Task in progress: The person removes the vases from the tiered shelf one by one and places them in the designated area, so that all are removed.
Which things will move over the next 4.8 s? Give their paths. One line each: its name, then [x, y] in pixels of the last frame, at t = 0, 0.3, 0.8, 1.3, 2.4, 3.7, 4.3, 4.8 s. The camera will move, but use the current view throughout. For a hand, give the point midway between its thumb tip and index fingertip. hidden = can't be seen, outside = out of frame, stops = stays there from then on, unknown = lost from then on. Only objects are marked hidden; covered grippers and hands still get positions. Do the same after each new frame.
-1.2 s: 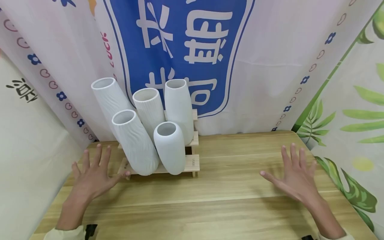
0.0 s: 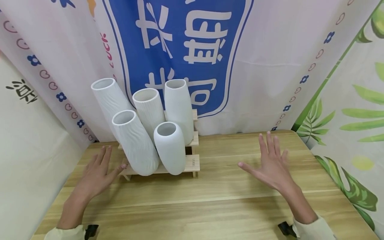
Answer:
short rounded white vase: [170, 148] [170, 148] [170, 148] [170, 148] [170, 148] [180, 153] [201, 146] [218, 144]
left hand: [113, 154] [113, 154] [113, 157] [115, 162] [118, 166] stops
right hand: [245, 147] [238, 145] [223, 141] [203, 143] [169, 148] [177, 151] [198, 145] [214, 142]

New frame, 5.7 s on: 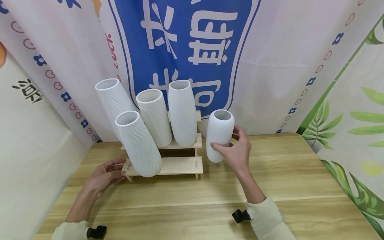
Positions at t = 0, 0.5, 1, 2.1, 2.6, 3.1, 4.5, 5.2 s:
short rounded white vase: [220, 136] [216, 133] [215, 128] [215, 126] [213, 128] stops
right hand: [216, 134] [212, 130] [212, 125] [211, 123] [210, 125] [209, 126] [204, 125] [183, 135]

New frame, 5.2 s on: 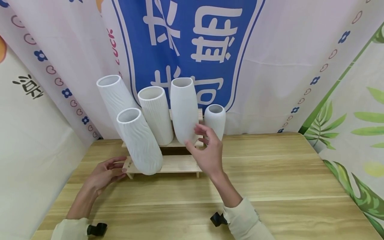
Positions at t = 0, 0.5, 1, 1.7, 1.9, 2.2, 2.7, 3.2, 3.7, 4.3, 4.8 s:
tapered white vase with wavy texture: [140, 141] [140, 141] [140, 141] [139, 140] [139, 140] [139, 140] [143, 143] [156, 146] [171, 148] [190, 145] [210, 143]
right hand: [185, 133] [175, 136] [158, 139] [137, 146] [136, 145] [136, 145] [139, 147] [152, 149] [167, 151] [186, 150] [205, 149]

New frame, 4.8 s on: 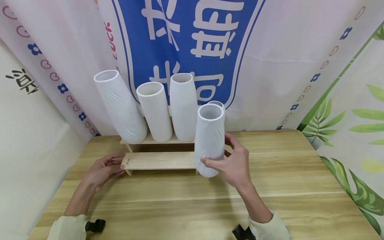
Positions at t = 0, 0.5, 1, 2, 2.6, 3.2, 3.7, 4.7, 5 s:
tapered white vase with wavy texture: [209, 140] [226, 139] [240, 138] [246, 128] [245, 122] [240, 116] [239, 114] [235, 117] [236, 117]
right hand: [204, 146] [221, 144] [234, 143] [241, 131] [240, 124] [236, 118] [234, 115] [231, 119] [231, 119]

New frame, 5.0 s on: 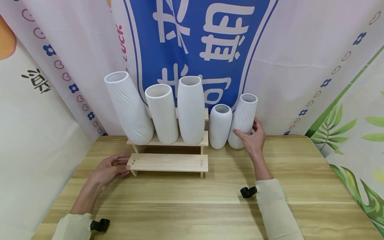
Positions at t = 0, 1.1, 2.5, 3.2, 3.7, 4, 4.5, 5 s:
tall smooth white vase: [191, 109] [191, 109] [191, 109] [191, 110] [205, 113] [228, 110] [256, 107] [274, 105]
right hand: [237, 123] [241, 114] [195, 117] [186, 120] [199, 120] [214, 114] [239, 110] [262, 112]

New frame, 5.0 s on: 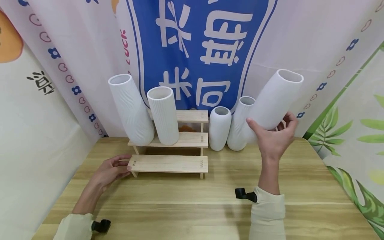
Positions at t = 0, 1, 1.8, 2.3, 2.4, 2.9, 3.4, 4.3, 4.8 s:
tall smooth white vase: [272, 107] [295, 120] [280, 117] [268, 121] [267, 122] stops
right hand: [261, 114] [284, 125] [272, 120] [262, 124] [262, 125] [261, 128] [261, 127] [273, 114] [244, 116]

